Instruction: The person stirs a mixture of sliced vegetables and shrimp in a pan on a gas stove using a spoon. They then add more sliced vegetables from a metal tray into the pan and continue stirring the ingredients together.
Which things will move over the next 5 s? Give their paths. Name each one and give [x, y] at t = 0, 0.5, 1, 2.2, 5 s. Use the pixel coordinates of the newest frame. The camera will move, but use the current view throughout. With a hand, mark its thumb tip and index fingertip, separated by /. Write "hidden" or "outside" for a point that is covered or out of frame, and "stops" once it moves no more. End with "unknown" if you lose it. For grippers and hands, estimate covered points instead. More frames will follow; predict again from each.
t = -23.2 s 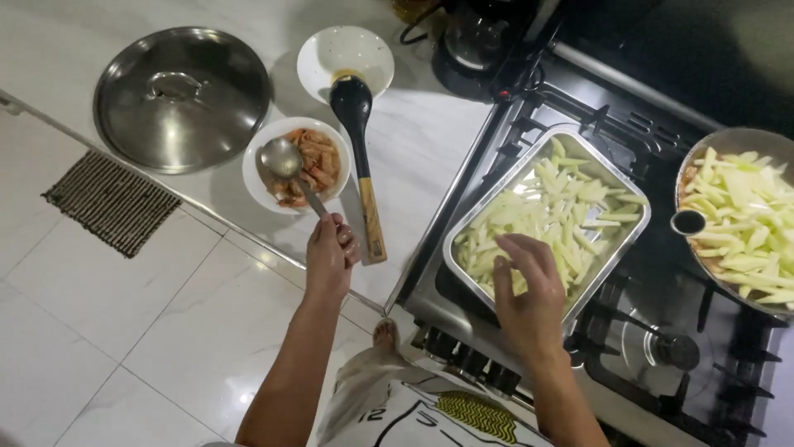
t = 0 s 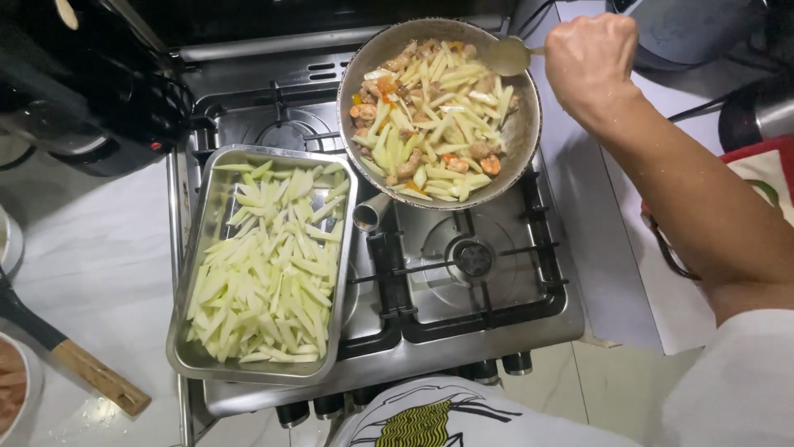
metal spoon: [524, 55] [516, 117] [472, 109] [501, 159] [476, 119]
rectangular metal tray of sliced vegetables: [264, 263] [264, 263] [264, 263] [263, 264] [168, 279]
right hand: [580, 54]/[571, 59] [518, 100]/[542, 117] [509, 136]/[541, 139] [559, 171]/[555, 165] [486, 124]/[489, 137]

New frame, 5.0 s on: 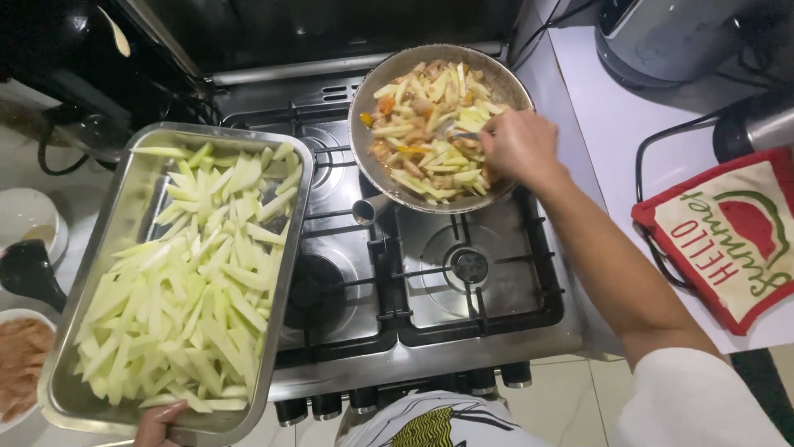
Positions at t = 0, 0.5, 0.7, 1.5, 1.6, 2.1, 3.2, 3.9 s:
metal spoon: [469, 134] [488, 149] [489, 156] hidden hidden hidden hidden [516, 168]
rectangular metal tray of sliced vegetables: [184, 281] [208, 252] [228, 227] [323, 179] [317, 174] [314, 148] [295, 158] [279, 141]
left hand: [190, 412]/[179, 395] [197, 373]/[197, 374] [214, 343]/[209, 350] [268, 244]/[279, 254] [265, 233]/[275, 240] [273, 183]/[283, 185] [232, 211]/[243, 189] [234, 185]/[230, 182]
right hand: [477, 138]/[481, 150] [503, 160]/[505, 155] [506, 167]/[510, 158] [333, 173]/[316, 125] [354, 212]/[313, 141] [389, 160]/[360, 126] [349, 102]/[348, 89] [433, 119]/[439, 110]

